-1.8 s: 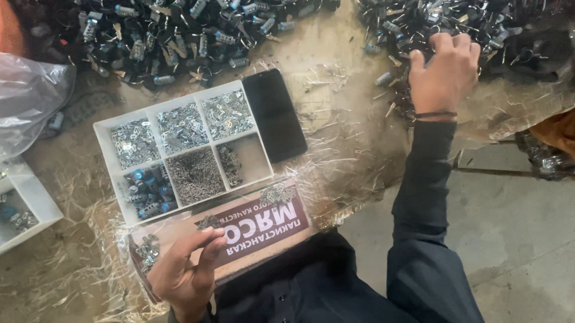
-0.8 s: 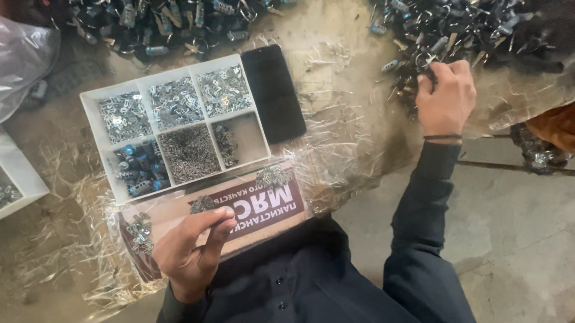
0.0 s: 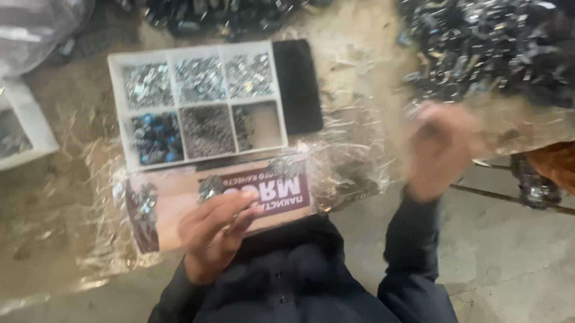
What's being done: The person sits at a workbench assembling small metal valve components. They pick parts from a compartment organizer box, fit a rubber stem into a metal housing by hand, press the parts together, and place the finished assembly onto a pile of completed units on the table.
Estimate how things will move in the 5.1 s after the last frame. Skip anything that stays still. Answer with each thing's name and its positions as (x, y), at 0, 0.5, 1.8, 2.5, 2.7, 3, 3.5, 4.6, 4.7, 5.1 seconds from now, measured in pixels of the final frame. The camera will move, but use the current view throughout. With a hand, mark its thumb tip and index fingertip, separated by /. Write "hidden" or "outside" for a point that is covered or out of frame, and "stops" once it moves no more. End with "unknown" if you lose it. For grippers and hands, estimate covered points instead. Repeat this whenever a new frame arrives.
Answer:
blue-capped lock cylinder with key: (424, 126) (281, 211) (342, 147) hidden hidden hidden hidden hidden hidden hidden
blue-capped metal lock cylinder: hidden hidden hidden hidden hidden hidden (483, 27) (296, 199) (293, 202) (275, 212)
black-headed key: hidden hidden hidden hidden hidden hidden (496, 40) (316, 195) (312, 199) (296, 207)
left hand: (257, 210)/(251, 199) (271, 221)/(266, 207) (235, 223)/(215, 190) (219, 211)/(198, 184) (224, 211)/(204, 183) (224, 210)/(203, 181) (228, 210)/(207, 181) (289, 212)/(287, 188) (287, 213)/(285, 192) (272, 222)/(270, 202)
right hand: (416, 125)/(433, 116) (298, 218)/(298, 203) (360, 159)/(361, 146) (496, 50)/(509, 37) (488, 35)/(489, 25) (496, 34)/(495, 25) (488, 26)/(495, 16) (315, 185)/(318, 177) (308, 192)/(310, 183) (297, 206)/(299, 195)

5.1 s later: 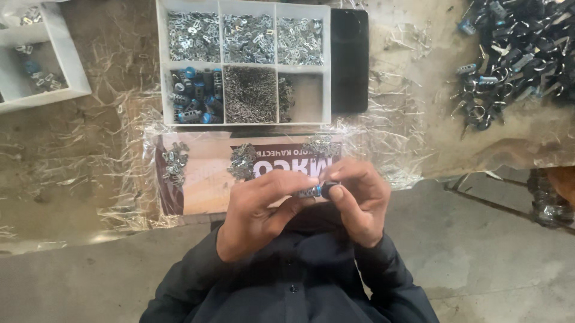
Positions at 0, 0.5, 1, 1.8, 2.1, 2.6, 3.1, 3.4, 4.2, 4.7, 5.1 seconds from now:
blue-capped metal lock cylinder: (310, 191) (218, 173) (271, 191) (278, 197) (279, 196) (270, 196) (281, 203) (279, 193) hidden hidden hidden
black-headed key: (331, 189) (380, 173) (319, 190) (302, 184) (296, 189) (298, 191) (298, 199) (299, 187) hidden hidden hidden
left hand: (307, 201)/(311, 180) (234, 183)/(229, 168) (277, 197)/(272, 182) (281, 206)/(273, 192) (281, 206)/(274, 193) (272, 203)/(265, 190) (279, 210)/(274, 196) (281, 204)/(269, 183) (222, 187)/(212, 171) (227, 181)/(219, 164) (233, 182)/(224, 162)
right hand: (333, 189)/(336, 177) (375, 176)/(377, 159) (339, 184)/(343, 146) (363, 190)/(352, 179) (349, 211)/(340, 194) (303, 206)/(316, 167) (296, 203)/(302, 191) (299, 200)/(303, 186) (390, 109)/(396, 83) (459, 80)/(480, 66) (486, 66)/(507, 47)

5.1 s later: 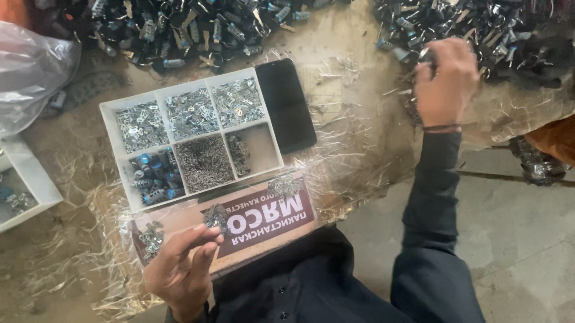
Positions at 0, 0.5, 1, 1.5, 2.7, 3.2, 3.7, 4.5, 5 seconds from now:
blue-capped lock cylinder with key: hidden (439, 28) (348, 127) (286, 203) hidden hidden hidden hidden hidden
blue-capped metal lock cylinder: hidden (366, 73) (366, 73) (366, 73) (366, 73) (371, 76) (274, 200) (203, 221) (211, 224)
left hand: (212, 241)/(199, 225) (222, 241)/(209, 226) (266, 223)/(258, 205) (277, 215)/(271, 197) (244, 224)/(225, 199) (249, 221)/(231, 197) (262, 226)/(258, 209) (218, 224)/(201, 208) (224, 226)/(211, 206)
right hand: (416, 69)/(427, 49) (441, 25)/(442, 19) (375, 125)/(368, 118) (304, 199)/(298, 188) (406, 51)/(409, 46) (380, 70)/(389, 58) (306, 188)/(306, 182) (247, 208)/(239, 200) (228, 221)/(219, 204)

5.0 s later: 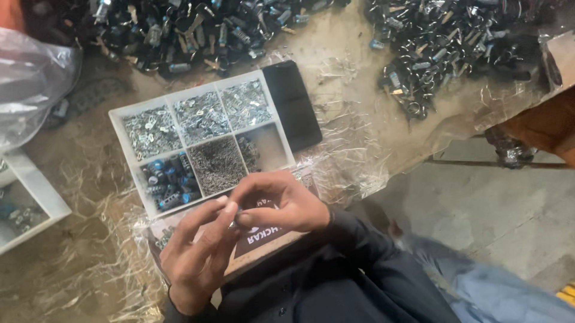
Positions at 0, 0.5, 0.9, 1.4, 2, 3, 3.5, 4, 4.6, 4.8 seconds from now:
blue-capped metal lock cylinder: (233, 222) (188, 191) (195, 174) (193, 178) (199, 179) (201, 175) (192, 178) (191, 180) stops
left hand: (237, 225)/(227, 206) (208, 186)/(180, 169) (213, 182)/(192, 161) (218, 182)/(195, 162) (219, 186)/(200, 166) (215, 187)/(195, 166) (217, 183)/(196, 163) (219, 187)/(197, 165) (218, 185)/(201, 165) (219, 185)/(203, 165)
right hand: (244, 219)/(232, 203) (211, 163)/(212, 158) (216, 154)/(213, 148) (223, 172)/(219, 166) (230, 170)/(229, 168) (219, 161)/(213, 152) (224, 169)/(221, 166) (232, 174)/(233, 171) (230, 174)/(226, 169) (232, 176)/(227, 170)

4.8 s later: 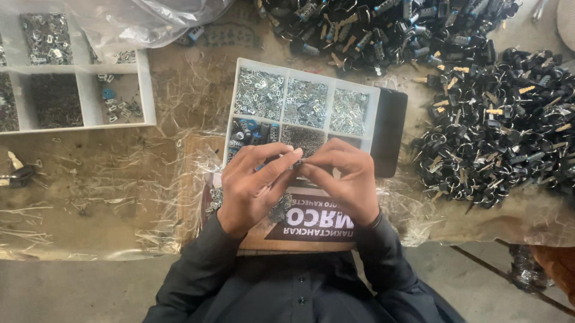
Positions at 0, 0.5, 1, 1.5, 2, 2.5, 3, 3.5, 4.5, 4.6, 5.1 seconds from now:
blue-capped metal lock cylinder: (296, 165) (298, 167) (301, 168) (303, 169) (299, 162) (297, 165) (298, 161) (298, 162) (293, 180) (286, 181) (276, 168)
left hand: (294, 172)/(298, 151) (296, 177)/(297, 153) (300, 178)/(300, 154) (302, 179)/(303, 155) (298, 173)/(300, 145) (303, 173)/(296, 150) (298, 172)/(296, 146) (298, 172)/(297, 145) (292, 192)/(290, 169) (289, 191)/(284, 167) (282, 180)/(274, 154)
right hand: (307, 170)/(306, 162) (310, 166)/(310, 166) (320, 164)/(318, 161) (314, 175)/(315, 169) (309, 151)/(309, 142) (311, 161)/(311, 162) (304, 147)/(304, 138) (310, 160)/(313, 151) (310, 186)/(316, 172) (329, 184)/(333, 175) (417, 170)/(428, 168)

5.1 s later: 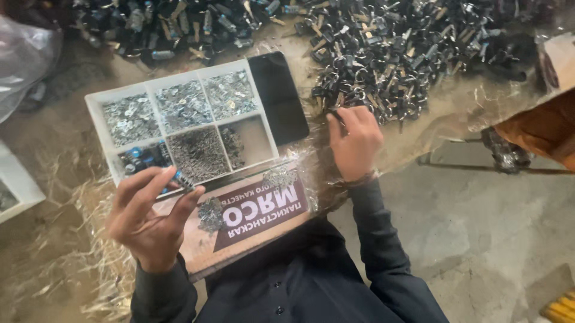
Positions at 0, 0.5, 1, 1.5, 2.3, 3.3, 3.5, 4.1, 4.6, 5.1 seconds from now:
blue-capped metal lock cylinder: (183, 181) (171, 176) (217, 246) (268, 243) (290, 241) (160, 285) (177, 281) (231, 272) (258, 257) (274, 254)
black-headed keys on a ring: (340, 120) (332, 150) (333, 155) (335, 146) (320, 156) stops
left hand: (199, 190)/(170, 170) (187, 181)/(155, 164) (228, 249)/(202, 238) (275, 250)/(261, 235) (294, 252)/(287, 232) (179, 285)/(142, 281) (192, 284)/(158, 278) (238, 282)/(220, 260) (263, 270)/(244, 248) (271, 266)/(258, 248)
right hand: (332, 117)/(340, 110) (332, 151)/(339, 139) (328, 152)/(339, 148) (328, 148)/(340, 145) (328, 206)/(324, 197) (215, 263)/(201, 245) (208, 269)/(190, 245) (254, 246)/(251, 242) (267, 244)/(265, 246) (282, 242)/(280, 225)

